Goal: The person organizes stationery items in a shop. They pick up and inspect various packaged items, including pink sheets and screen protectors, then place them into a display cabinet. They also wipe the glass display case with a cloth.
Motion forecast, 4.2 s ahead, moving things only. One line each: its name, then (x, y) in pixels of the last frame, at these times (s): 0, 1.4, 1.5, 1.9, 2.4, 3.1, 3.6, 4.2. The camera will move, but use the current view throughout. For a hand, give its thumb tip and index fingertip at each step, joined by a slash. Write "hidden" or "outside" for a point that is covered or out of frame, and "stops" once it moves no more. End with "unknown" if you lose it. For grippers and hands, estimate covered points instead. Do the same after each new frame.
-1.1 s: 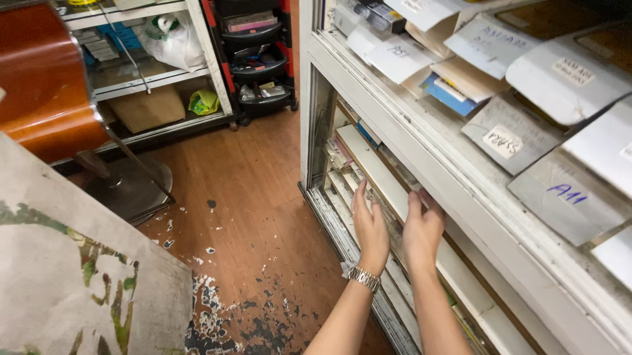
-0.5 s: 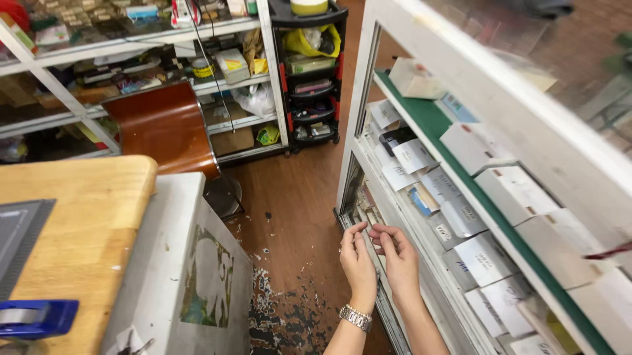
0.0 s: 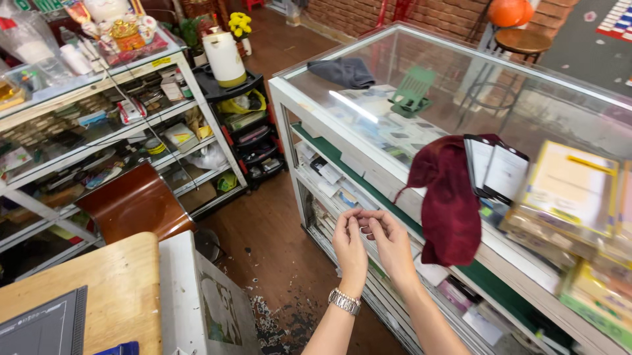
stack of yellow-edged clear plastic boxes: (565, 200) (565, 200) (565, 200) (568, 187) (591, 209) (493, 309) (490, 328) (493, 344)
left hand: (354, 218)/(363, 212) (523, 173)/(510, 190) (528, 172)/(518, 188) (530, 177)/(526, 185) (520, 206)/(519, 215) (438, 287)/(437, 276) (429, 321)/(421, 300) (443, 341)/(415, 310)
right hand: (372, 220)/(363, 215) outside/(626, 256) outside/(624, 256) outside/(617, 258) outside/(617, 239) (520, 296)/(485, 275) (524, 311)/(489, 286) (514, 318)/(483, 300)

